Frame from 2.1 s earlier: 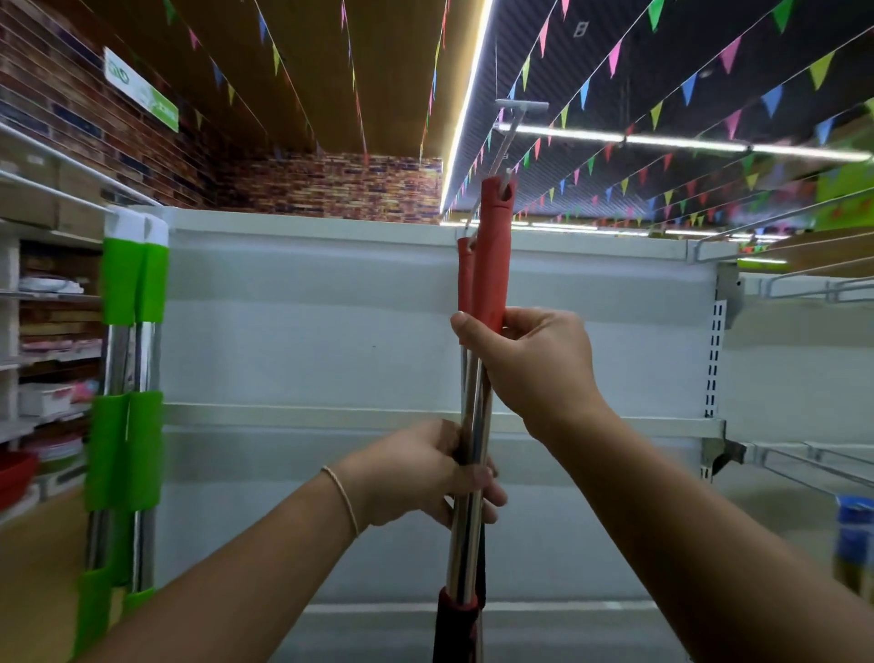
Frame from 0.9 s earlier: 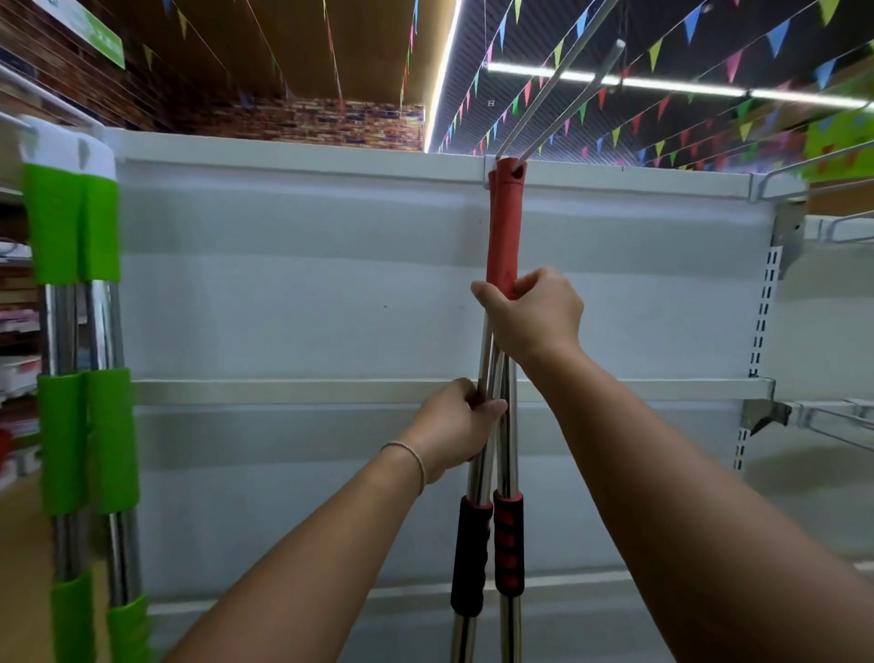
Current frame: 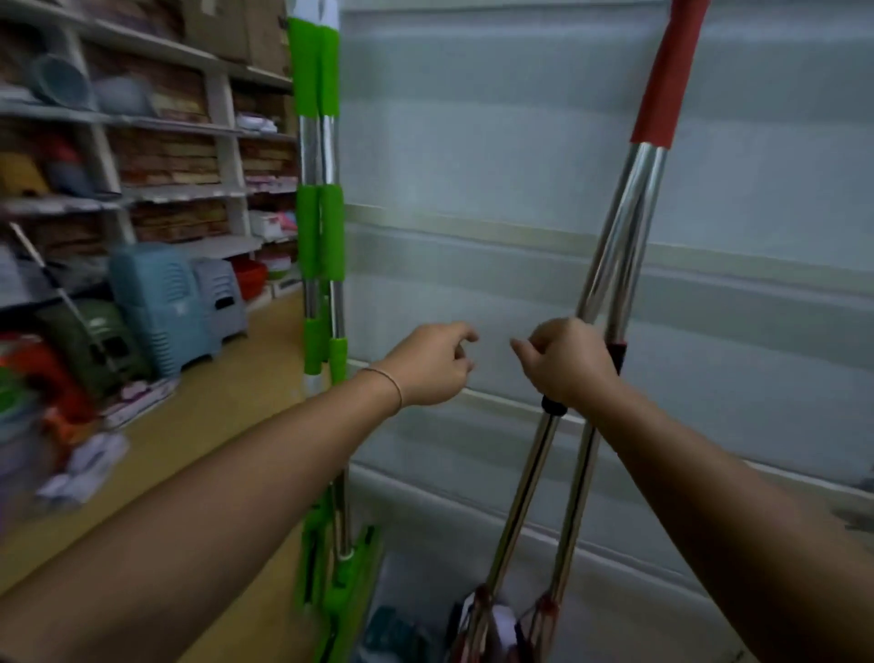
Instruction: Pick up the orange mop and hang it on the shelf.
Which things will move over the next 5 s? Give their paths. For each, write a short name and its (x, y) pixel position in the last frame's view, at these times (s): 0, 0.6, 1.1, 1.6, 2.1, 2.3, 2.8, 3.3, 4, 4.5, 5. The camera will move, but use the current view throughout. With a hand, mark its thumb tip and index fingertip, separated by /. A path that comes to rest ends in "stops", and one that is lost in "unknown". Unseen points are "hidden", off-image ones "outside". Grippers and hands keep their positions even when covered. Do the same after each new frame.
left hand: (471, 359)/(474, 338) (100, 373)/(103, 346) outside outside outside outside outside (8, 229)/(5, 235) (61, 207)/(55, 210) (63, 209)/(58, 212) (44, 203)/(38, 206)
right hand: (513, 336)/(533, 368) (143, 326)/(182, 362) outside outside outside outside outside/(25, 231) (38, 219)/(59, 214) (91, 206)/(102, 202) (88, 206)/(97, 202) (64, 194)/(69, 192)

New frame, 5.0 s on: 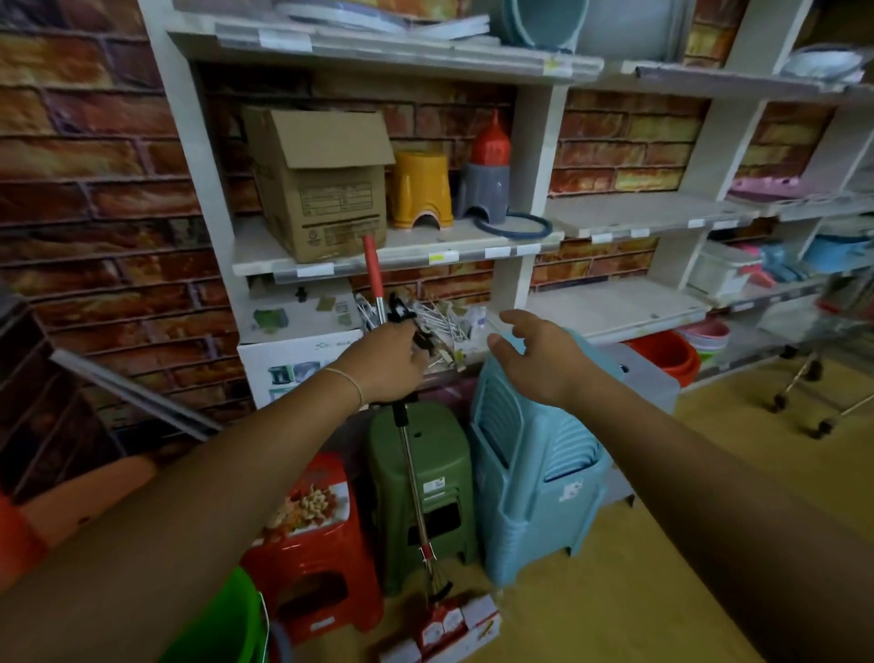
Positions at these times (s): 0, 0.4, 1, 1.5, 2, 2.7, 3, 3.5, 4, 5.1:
red-handled steel mop: (402, 417) (402, 417) (396, 408) (402, 425) (426, 462) (454, 503) (482, 524) (474, 580) outside hidden
left hand: (428, 349)/(414, 347) (401, 340)/(390, 333) (382, 335)/(368, 326) (388, 355)/(375, 354) (427, 381)/(430, 371) (471, 433)/(470, 414) (527, 445)/(523, 444) (531, 499)/(506, 479) outside unknown
right hand: (490, 335)/(502, 311) (440, 318)/(443, 307) (381, 307)/(380, 309) (382, 310)/(386, 313) (415, 345)/(422, 341) (465, 390)/(466, 390) (514, 420)/(522, 423) (519, 448)/(524, 455) unknown

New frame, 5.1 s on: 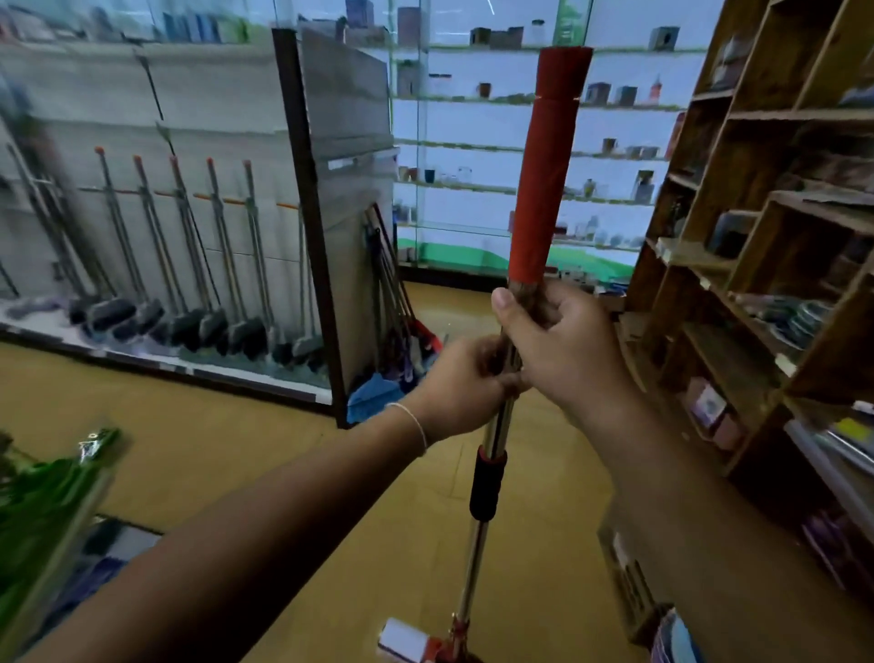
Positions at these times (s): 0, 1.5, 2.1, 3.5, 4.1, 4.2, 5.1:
red-handled steel mop: (488, 478) (268, 240) (207, 210) outside outside outside outside
left hand: (530, 372)/(526, 369) (279, 199)/(275, 223) (196, 180)/(192, 190) outside outside outside outside
right hand: (497, 289)/(500, 304) (252, 161)/(252, 164) (167, 139)/(164, 138) outside outside outside outside

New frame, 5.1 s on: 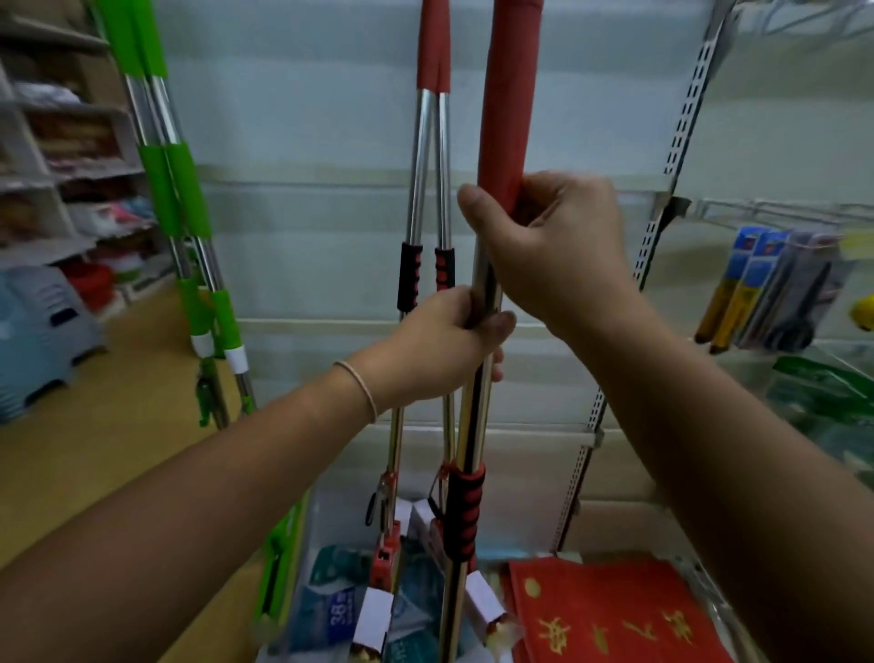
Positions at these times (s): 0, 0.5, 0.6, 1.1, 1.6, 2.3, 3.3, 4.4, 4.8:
red-handled steel mop: (464, 509) (448, 381) (442, 360) (415, 279) (437, 224) (436, 230) (443, 246) (416, 249) hidden
left hand: (513, 313)/(508, 320) (494, 238)/(491, 241) (491, 214)/(489, 218) (467, 151)/(468, 166) (474, 116)/(474, 126) (459, 146)/(459, 156) (456, 143)/(441, 162) (216, 233)/(215, 238) outside
right hand: (458, 183)/(473, 216) (427, 83)/(452, 138) (423, 58)/(447, 113) (398, 12)/(420, 60) outside/(432, 25) (412, 36)/(428, 72) (420, 71)/(450, 72) (271, 184)/(279, 178) outside

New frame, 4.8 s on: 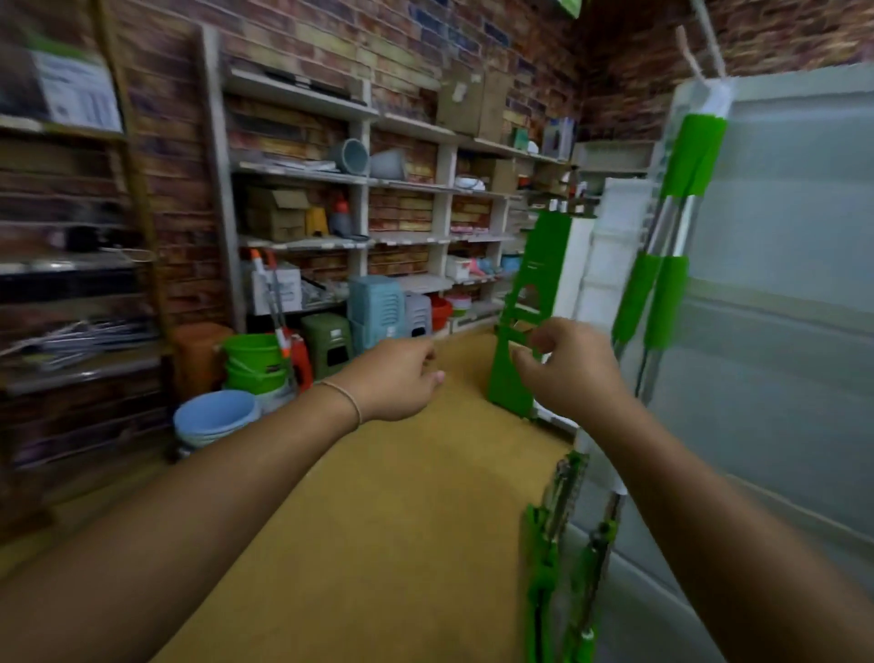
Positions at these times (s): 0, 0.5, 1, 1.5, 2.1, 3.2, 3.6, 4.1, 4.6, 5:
orange mop with orange-and-white grip: (281, 339) (281, 339) (281, 339) (281, 339) (281, 339) (281, 339) (281, 339) (284, 341) (301, 338) (304, 340)
left hand: (448, 370)/(438, 353) (256, 385)/(243, 379) (252, 334)/(241, 332) (289, 302)/(279, 302) (299, 282)/(291, 282) (280, 280)/(274, 282) (268, 284)/(265, 287) (273, 289)/(272, 293) (298, 292)/(296, 298) (303, 294)/(300, 302)
right hand: (517, 342)/(528, 333) (326, 353)/(339, 348) (315, 317)/(316, 317) (320, 288)/(321, 287) (328, 275)/(333, 271) (296, 274)/(293, 272) (279, 273)/(274, 272) (276, 275)/(274, 274) (291, 279)/(289, 278) (295, 282)/(291, 285)

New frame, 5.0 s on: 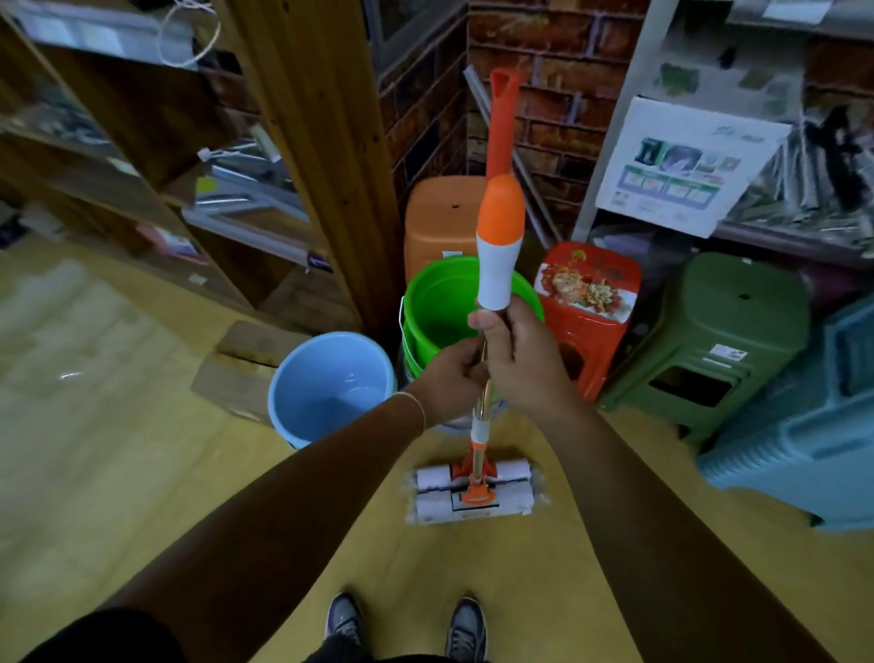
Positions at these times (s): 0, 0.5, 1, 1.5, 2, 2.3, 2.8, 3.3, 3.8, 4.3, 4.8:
orange mop with orange-and-white grip: (481, 427) (445, 453) (275, 555) outside outside outside outside outside hidden hidden hidden
left hand: (496, 362)/(493, 363) (404, 407)/(416, 400) (77, 531)/(95, 522) outside outside unknown
right hand: (483, 314)/(477, 305) (375, 347)/(375, 347) outside unknown

